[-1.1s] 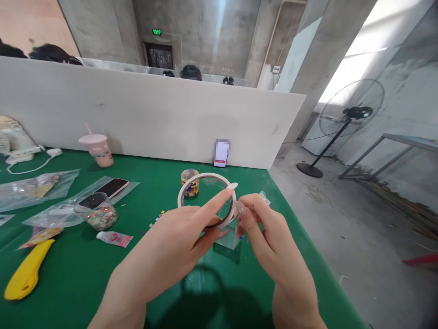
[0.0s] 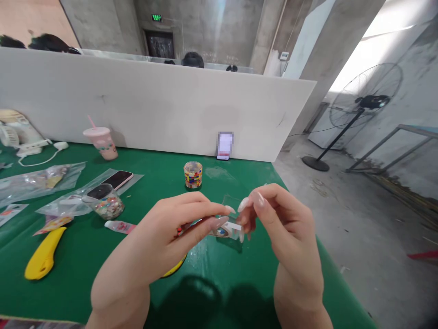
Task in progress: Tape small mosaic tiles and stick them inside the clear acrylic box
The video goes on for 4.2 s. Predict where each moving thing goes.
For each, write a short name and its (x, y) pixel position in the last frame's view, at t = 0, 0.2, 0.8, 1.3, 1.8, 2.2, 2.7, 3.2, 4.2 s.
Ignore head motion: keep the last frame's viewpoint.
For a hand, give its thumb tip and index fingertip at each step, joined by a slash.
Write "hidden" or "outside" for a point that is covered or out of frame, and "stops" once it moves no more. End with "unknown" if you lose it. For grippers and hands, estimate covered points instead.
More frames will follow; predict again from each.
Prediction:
white double-sided tape roll: (207, 227) (206, 223) (207, 194) (210, 204) (216, 206) (215, 210) (219, 211) (222, 226) (214, 243)
small blue mosaic tile: hidden hidden hidden (253, 207) (255, 206) (249, 209) (252, 209) (254, 219) (244, 248)
left hand: (215, 215)/(234, 218) (213, 212)/(229, 219) (211, 199)/(226, 181) (208, 191)/(223, 191) (217, 198)/(230, 199) (228, 205)/(236, 204) (228, 205)/(248, 197) (228, 213)/(229, 227) (231, 236)/(227, 257)
right hand: (251, 196)/(245, 210) (251, 197)/(246, 204) (251, 196)/(250, 191) (238, 209)/(246, 201) (244, 208)/(252, 200) (239, 213)/(244, 209) (240, 215)/(246, 209) (244, 220)/(247, 215) (236, 245)/(232, 243)

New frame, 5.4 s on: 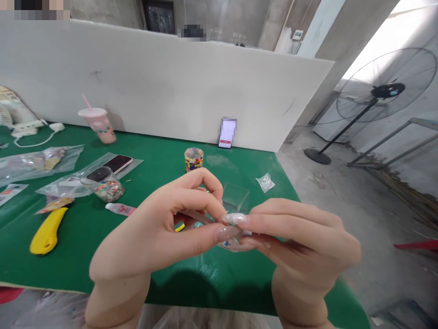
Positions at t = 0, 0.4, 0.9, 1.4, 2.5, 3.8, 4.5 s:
white double-sided tape roll: (213, 228) (214, 229) (208, 231) (207, 227) (210, 217) (204, 208) hidden
small blue mosaic tile: (246, 233) (247, 232) (242, 227) (238, 218) (238, 207) hidden hidden
left hand: (230, 223)/(226, 245) (231, 222)/(227, 245) (222, 217)/(218, 243) (219, 211)/(228, 236) (218, 206)/(226, 225) (223, 204)/(225, 223) (225, 230)/(221, 243)
right hand: (242, 229)/(236, 228) (242, 227)/(235, 227) (233, 241)/(232, 217) (241, 212)/(241, 186) (244, 205)/(243, 193) (235, 198)/(239, 173) (222, 223)/(237, 241)

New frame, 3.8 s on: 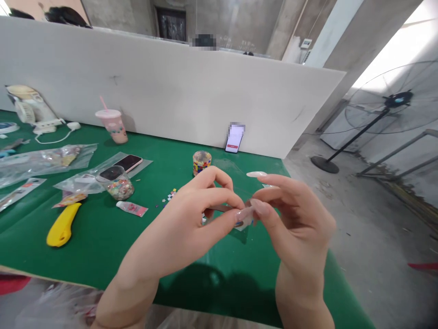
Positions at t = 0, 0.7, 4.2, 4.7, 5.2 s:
white double-sided tape roll: (220, 210) hidden (197, 189) (200, 194) (204, 201)
left hand: (239, 208)/(240, 226) (241, 233)/(237, 245) (203, 183)/(218, 159) (210, 180)/(208, 173) (229, 183)/(223, 188)
right hand: (251, 202)/(258, 179) (240, 226)/(252, 245) (237, 267)/(235, 260) (259, 206)/(250, 226) (264, 190)/(250, 183)

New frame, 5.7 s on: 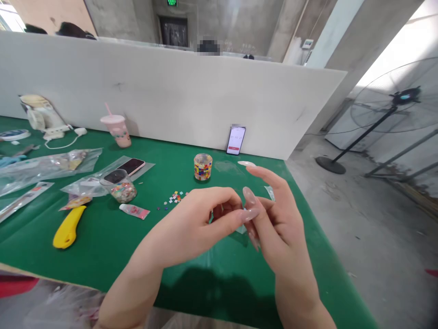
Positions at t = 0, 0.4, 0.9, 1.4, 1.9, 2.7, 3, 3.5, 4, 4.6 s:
small blue mosaic tile: hidden hidden hidden hidden (252, 208) (251, 197) (253, 200) (255, 197) stops
left hand: (253, 209)/(240, 227) (248, 217)/(231, 234) (254, 207)/(240, 229) (254, 209)/(245, 230) (245, 201)/(248, 228) (239, 202)/(247, 217) (243, 204)/(250, 218) (244, 205)/(254, 215) (249, 204)/(256, 218) (249, 204)/(256, 219)
right hand: (247, 196)/(244, 172) (254, 195)/(242, 178) (244, 222)/(244, 200) (251, 212)/(251, 203) (254, 208)/(245, 195) (253, 206)/(248, 187) (258, 206)/(249, 194) (259, 205)/(250, 187) (263, 202)/(250, 185) (263, 203)/(251, 186)

